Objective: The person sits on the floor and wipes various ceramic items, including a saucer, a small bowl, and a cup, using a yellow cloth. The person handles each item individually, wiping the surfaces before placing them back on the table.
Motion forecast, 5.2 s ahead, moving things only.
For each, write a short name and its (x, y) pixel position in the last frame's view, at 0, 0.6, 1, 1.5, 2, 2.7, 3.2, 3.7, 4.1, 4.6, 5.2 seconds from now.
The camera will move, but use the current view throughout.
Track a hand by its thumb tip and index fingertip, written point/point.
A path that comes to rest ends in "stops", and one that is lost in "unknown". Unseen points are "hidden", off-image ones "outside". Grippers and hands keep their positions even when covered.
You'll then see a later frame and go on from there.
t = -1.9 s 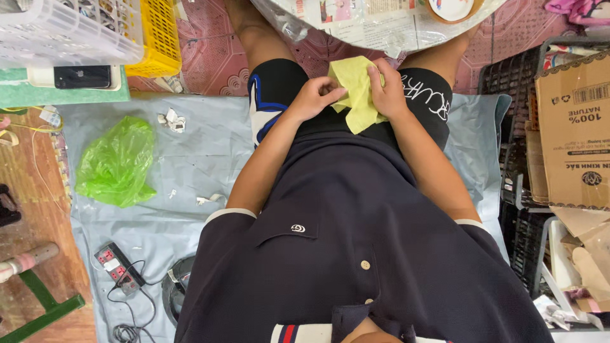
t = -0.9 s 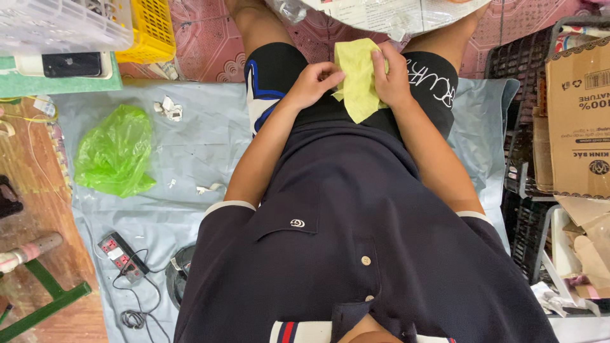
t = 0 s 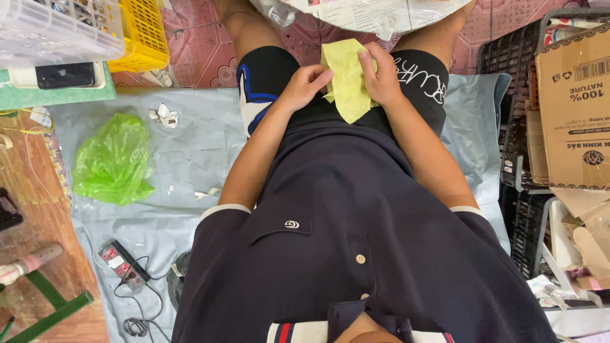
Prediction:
yellow cloth: (347, 78) (344, 81) (347, 80) (348, 82) (347, 83) (338, 86) (343, 83) (345, 83) (353, 80) (357, 84) (355, 95)
left hand: (332, 74)/(332, 81) (323, 68)/(329, 81) (331, 75)/(331, 85) (334, 86)/(328, 75) (333, 82)/(331, 84) (324, 71)/(327, 74) (315, 62)/(330, 83) (329, 79)/(331, 80) (333, 76)/(336, 70) (342, 89)/(342, 75) (323, 63)/(334, 66)
right hand: (361, 53)/(358, 55) (358, 55)/(355, 59) (359, 54)/(357, 58) (359, 54)/(357, 60) (358, 58)/(357, 61) (340, 80)/(346, 64) (349, 70)/(355, 64) (362, 60)/(358, 65) (370, 51)/(362, 64) (375, 51)/(366, 62) (388, 59)/(369, 65)

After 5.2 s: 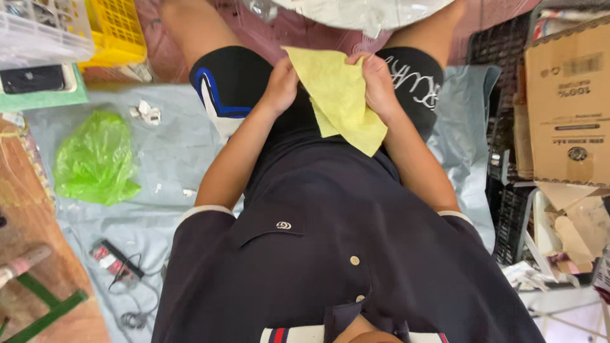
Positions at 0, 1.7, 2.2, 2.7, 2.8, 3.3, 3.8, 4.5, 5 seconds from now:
yellow cloth: (336, 95) (268, 43) (356, 45) (355, 50) (356, 51) (366, 38) (326, 41) (319, 28) (338, 16)
small white saucer with red motif: outside outside outside outside outside outside (296, 32) outside outside
left hand: (303, 62)/(315, 65) outside outside outside outside outside outside outside outside
right hand: (369, 59)/(349, 64) (309, 48)/(301, 39) (367, 26)/(373, 38) (363, 18)/(375, 32) (368, 13)/(381, 28) outside/(386, 7) (344, 25)/(323, 34) (338, 32)/outside (349, 7)/outside

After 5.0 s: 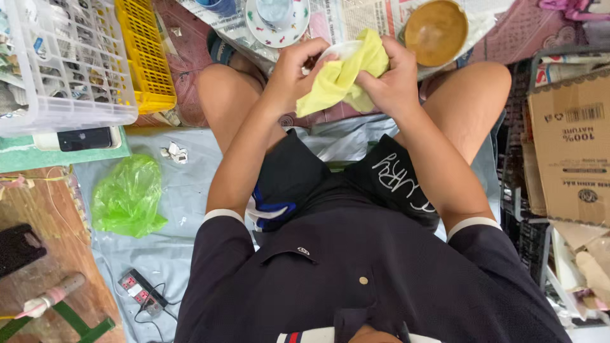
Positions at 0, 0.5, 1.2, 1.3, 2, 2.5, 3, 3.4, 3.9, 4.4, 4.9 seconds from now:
yellow cloth: (343, 76) (331, 74) (331, 67) (329, 68) (337, 46) (340, 43) (313, 77) (311, 72) (319, 88) (325, 86) (332, 90)
small white saucer with red motif: (339, 54) (321, 48) (325, 47) (325, 39) (333, 25) (320, 29) (309, 33) (300, 36) (304, 43) (308, 51) (312, 59)
left hand: (335, 57)/(329, 58) (309, 57)/(316, 59) (326, 66)/(323, 44) (315, 55)/(319, 36) (338, 69)/(335, 41) (342, 80)/(336, 41) (340, 71)/(311, 17) (301, 51)/(322, 36) (325, 78)/(349, 64) (322, 74)/(338, 55) (335, 78)/(332, 45)
right hand: (354, 69)/(363, 52) (348, 66)/(340, 55) (349, 69)/(345, 55) (349, 69)/(345, 52) (358, 55)/(358, 36) (359, 49)/(356, 35) (329, 85)/(331, 60) (329, 83)/(324, 70) (326, 107)/(329, 43) (329, 110)/(323, 77) (324, 97)/(323, 71)

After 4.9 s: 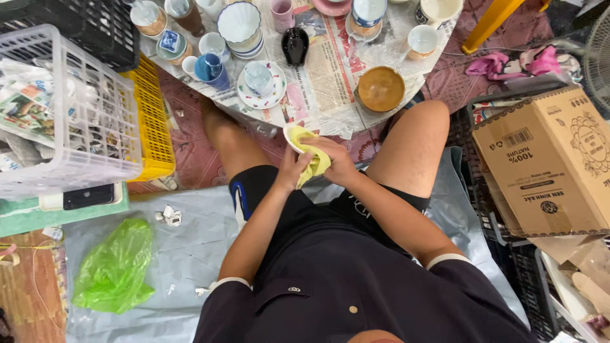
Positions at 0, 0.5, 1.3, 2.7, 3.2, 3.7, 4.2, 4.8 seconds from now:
small white saucer with red motif: (294, 139) (301, 146) (301, 154) (301, 152) (307, 147) (315, 162) (311, 164) (304, 155)
left hand: (312, 149)/(308, 128) (326, 163)/(308, 132) (319, 168)/(304, 137) (315, 159)/(315, 144) (297, 141)/(310, 128) (311, 158)/(301, 128) (297, 153)/(310, 144) (310, 156)/(317, 140)

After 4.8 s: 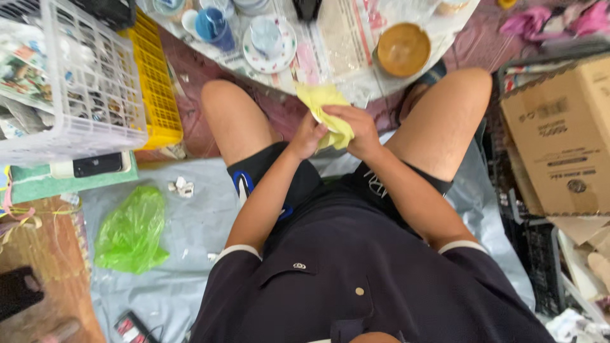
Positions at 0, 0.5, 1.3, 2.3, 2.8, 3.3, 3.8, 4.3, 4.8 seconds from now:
yellow cloth: (327, 112) (328, 114) (330, 112) (327, 99) (372, 119) (355, 132) (365, 119) (361, 115) (361, 113)
small white saucer with red motif: (319, 122) (328, 121) (333, 122) (326, 125) (347, 119) (332, 142) (335, 118) (332, 116) (334, 121)
left hand: (326, 124)/(335, 106) (323, 113)/(329, 96) (326, 111)/(330, 91) (346, 135)/(318, 89) (329, 119)/(331, 124) (343, 144)/(334, 145) (315, 115)/(329, 111) (320, 114)/(330, 110) (328, 118)/(334, 114)
right hand: (327, 131)/(325, 117) (328, 130)/(325, 110) (330, 127)/(328, 109) (329, 131)/(327, 111) (364, 116)/(370, 107) (353, 133)/(358, 133) (359, 120)/(365, 103) (355, 116)/(357, 100) (356, 118)/(356, 104)

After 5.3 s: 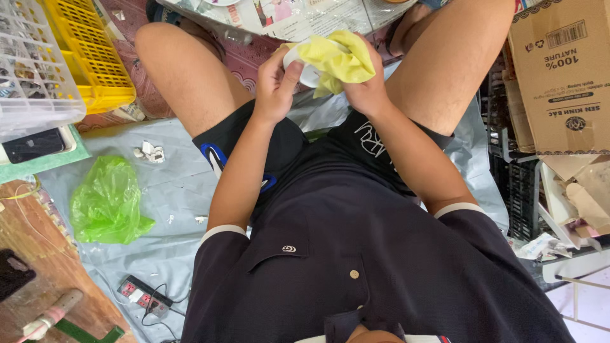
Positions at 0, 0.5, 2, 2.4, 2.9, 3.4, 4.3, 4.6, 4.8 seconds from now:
yellow cloth: (338, 59) (328, 58) (330, 60) (315, 66) (290, 59) (279, 41) (295, 111) (301, 112) (302, 111)
small white saucer with red motif: (305, 67) (312, 75) (324, 52) (309, 53) hidden hidden (287, 26) outside outside
left hand: (300, 63)/(308, 53) (303, 62)/(302, 44) (306, 69)/(307, 66) (303, 61)/(301, 58) (281, 47)/(288, 53) (246, 38)/(262, 27) (295, 33)/(284, 29) (298, 19)/(292, 14) (300, 11)/(297, 4)
right hand: (336, 66)/(337, 39) (330, 68)/(339, 38) (322, 71)/(329, 35) (306, 85)/(320, 27) (304, 86)/(290, 43) (307, 104)/(272, 71) (305, 106)/(285, 92) (320, 107)/(293, 85) (318, 106)/(292, 86)

